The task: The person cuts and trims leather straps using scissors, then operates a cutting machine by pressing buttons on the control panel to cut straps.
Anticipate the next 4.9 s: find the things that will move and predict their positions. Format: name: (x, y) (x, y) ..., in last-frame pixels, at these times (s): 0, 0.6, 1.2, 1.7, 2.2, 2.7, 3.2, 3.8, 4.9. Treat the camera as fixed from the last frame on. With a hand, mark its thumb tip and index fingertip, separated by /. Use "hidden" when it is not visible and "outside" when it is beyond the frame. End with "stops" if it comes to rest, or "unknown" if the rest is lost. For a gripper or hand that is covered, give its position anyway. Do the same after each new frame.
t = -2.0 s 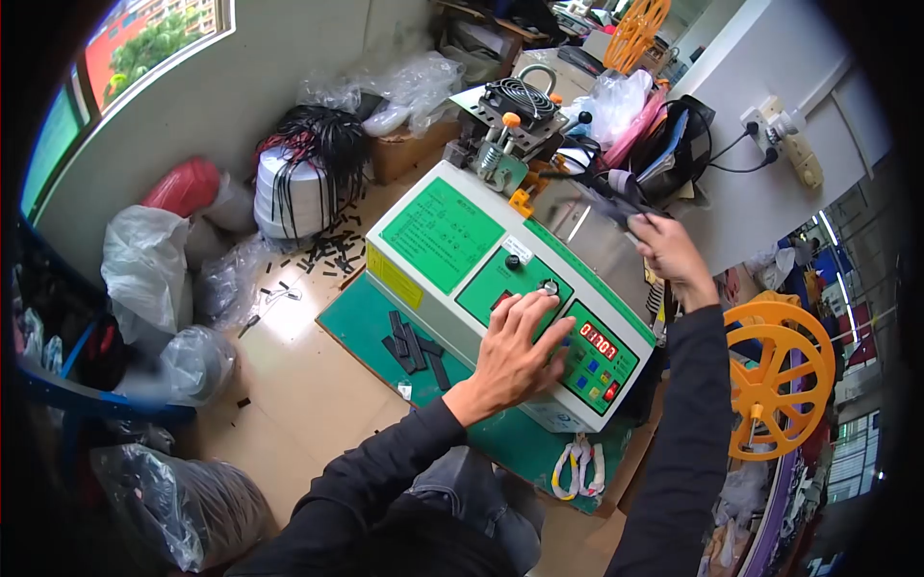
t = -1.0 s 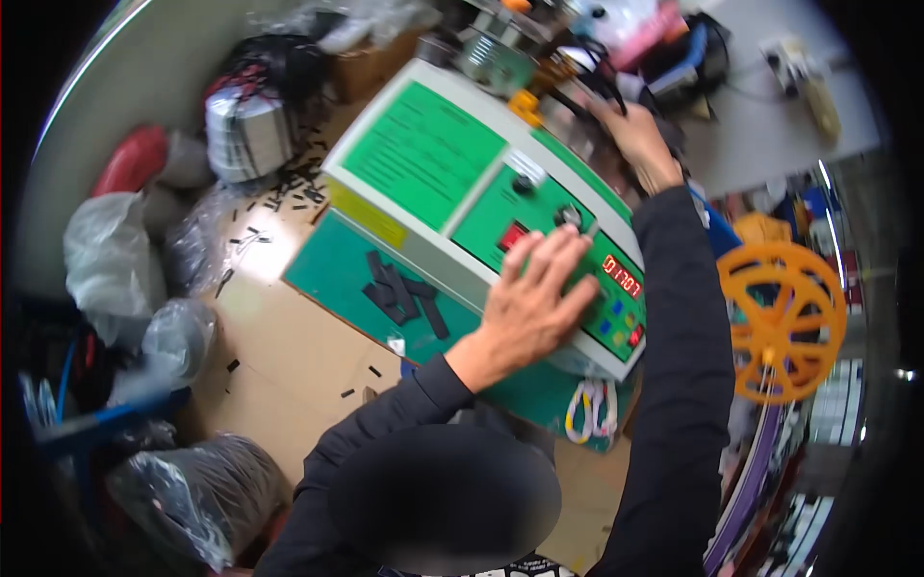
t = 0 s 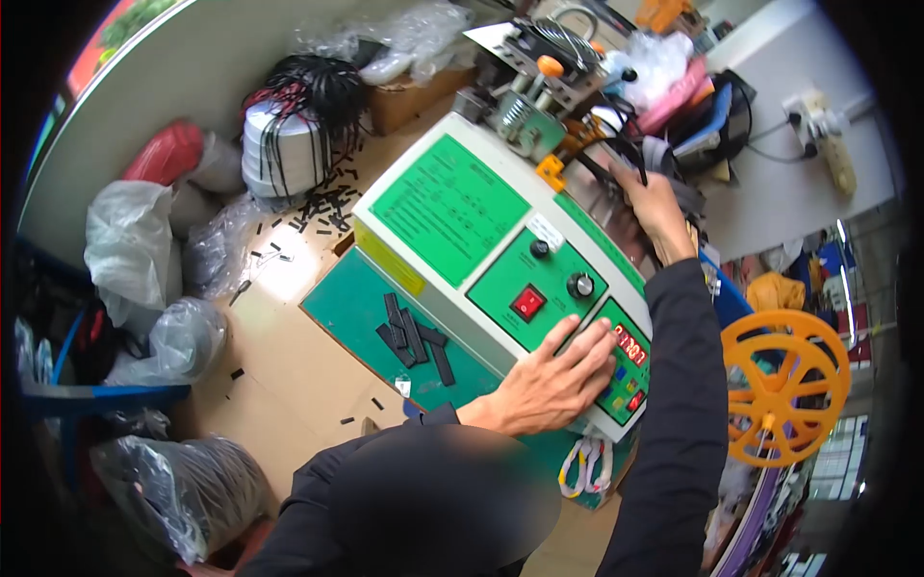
black strap: (595, 169) (612, 177) (608, 174) (614, 176) (615, 182) (637, 229) stops
black strap: (630, 150) (631, 156) (626, 152) (627, 155) (649, 164) (750, 374) (678, 538) (630, 564) (634, 527)
left hand: (597, 379)/(611, 356) (592, 382)/(605, 356) (591, 383)/(606, 357) (591, 385)/(606, 359) (592, 388)/(604, 361) (586, 400)/(611, 366) (589, 425)/(620, 408) (595, 427)/(624, 404) (606, 437)/(647, 397)
right hand: (616, 168)/(629, 201) (612, 163)/(626, 197) (611, 158)/(622, 197) (612, 158)/(622, 198) (649, 169)/(636, 199) (799, 286)/(776, 284) (739, 528)/(728, 511) (680, 548)/(664, 537) (632, 529)/(633, 523)

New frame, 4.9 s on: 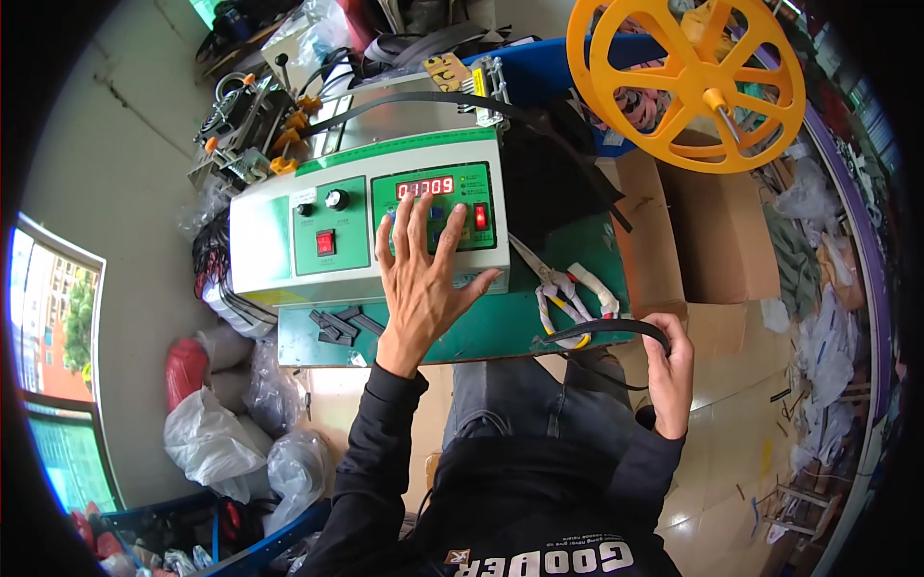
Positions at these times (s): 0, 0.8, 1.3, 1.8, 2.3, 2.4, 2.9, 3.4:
black strap: (440, 97) (430, 113) (414, 94) stops
black strap: (650, 332) (586, 281) (592, 257) (635, 274) (632, 328) (633, 324) (624, 348) (617, 308)
right hand: (646, 336)/(645, 327) (533, 123)/(537, 109) (543, 101)/(546, 91) (635, 278)/(629, 266) (626, 336)/(626, 324) (633, 338)/(629, 329) (645, 353)/(627, 346) (630, 337)/(618, 343)

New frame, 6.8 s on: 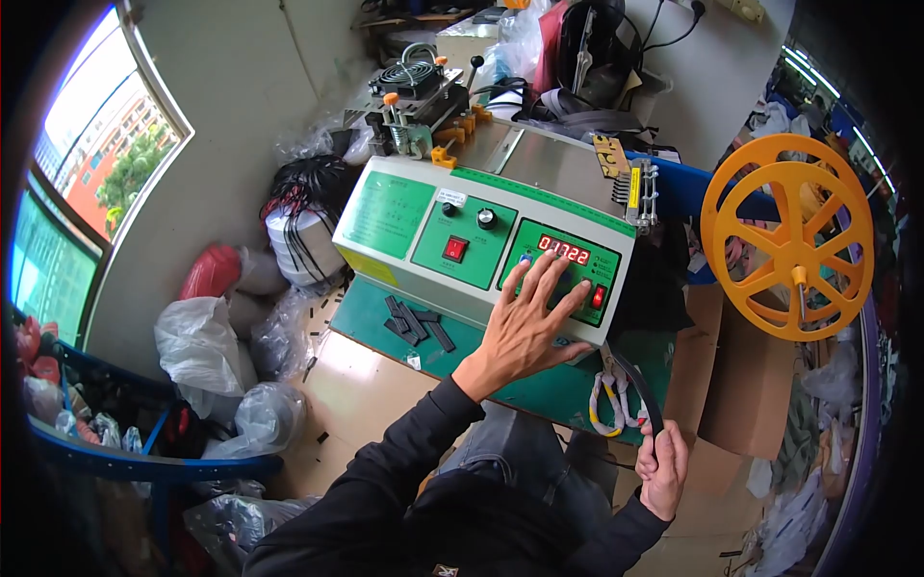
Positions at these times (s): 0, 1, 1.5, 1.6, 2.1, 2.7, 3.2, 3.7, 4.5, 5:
black strap: (654, 415) (667, 423) (725, 365) (759, 323) (552, 129) (510, 146) (501, 141) (498, 141) (505, 146) (510, 141)
right hand: (660, 438)/(649, 429) (677, 445)/(662, 443) (730, 392)/(724, 385) (767, 344)/(769, 335) (554, 124)/(552, 142) (499, 134)/(508, 154) (493, 134)/(503, 150) (492, 134)/(502, 150) (488, 132)/(504, 150) (482, 130)/(504, 150)

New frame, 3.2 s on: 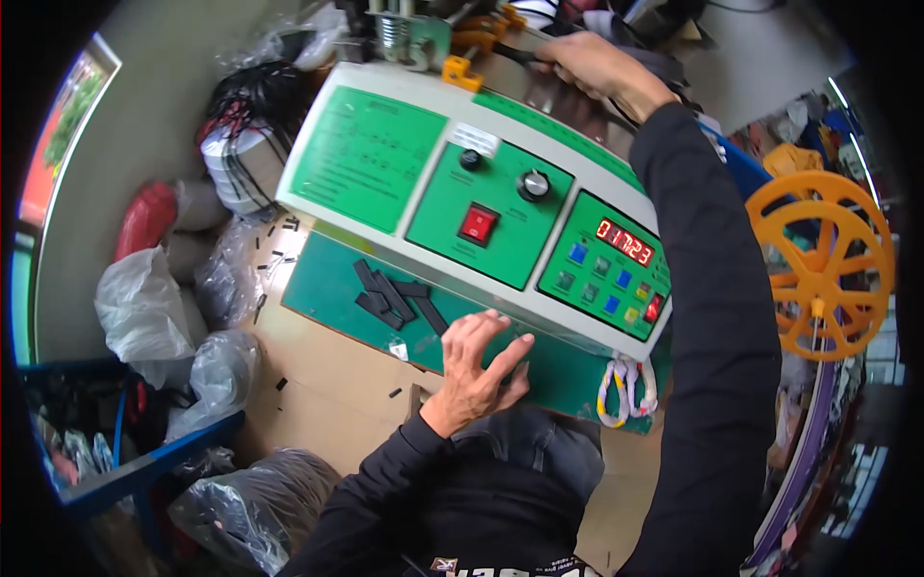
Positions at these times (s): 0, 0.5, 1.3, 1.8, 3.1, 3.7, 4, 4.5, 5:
black strap: (523, 56) (518, 57) (530, 65) (539, 60) (546, 57) (625, 116) (648, 130) stops
left hand: (526, 365)/(534, 335) (597, 321)/(605, 263) (595, 322)/(602, 265) (591, 324)/(591, 268) (592, 337)/(593, 266) (604, 371)/(627, 312) (609, 367)/(637, 316) (626, 371)/(648, 304) (642, 368)/(658, 297)
right hand: (538, 50)/(547, 76) (536, 51)/(547, 75) (535, 48)/(552, 78) (527, 43)/(552, 77) (529, 42)/(552, 74) (728, 204)/(725, 190) (726, 334)/(723, 321) (651, 416)/(650, 409) (619, 404)/(639, 389)

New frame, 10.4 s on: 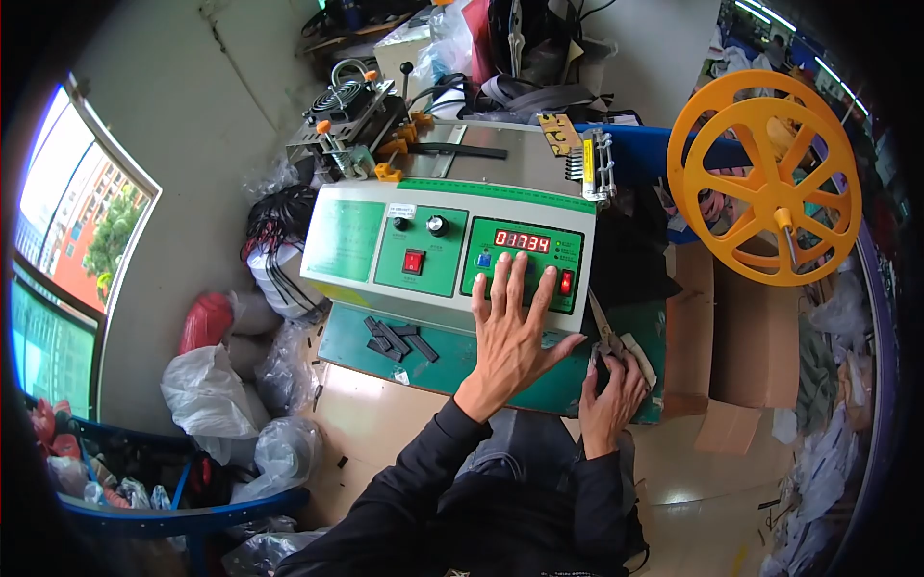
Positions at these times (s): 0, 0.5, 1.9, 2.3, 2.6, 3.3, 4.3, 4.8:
right hand: (594, 374)/(608, 360) (594, 374)/(608, 360) (595, 373)/(609, 359) (594, 375)/(608, 362) (595, 377)/(609, 363) (513, 325)/(517, 297) (497, 321)/(499, 292) (499, 320)/(500, 292)

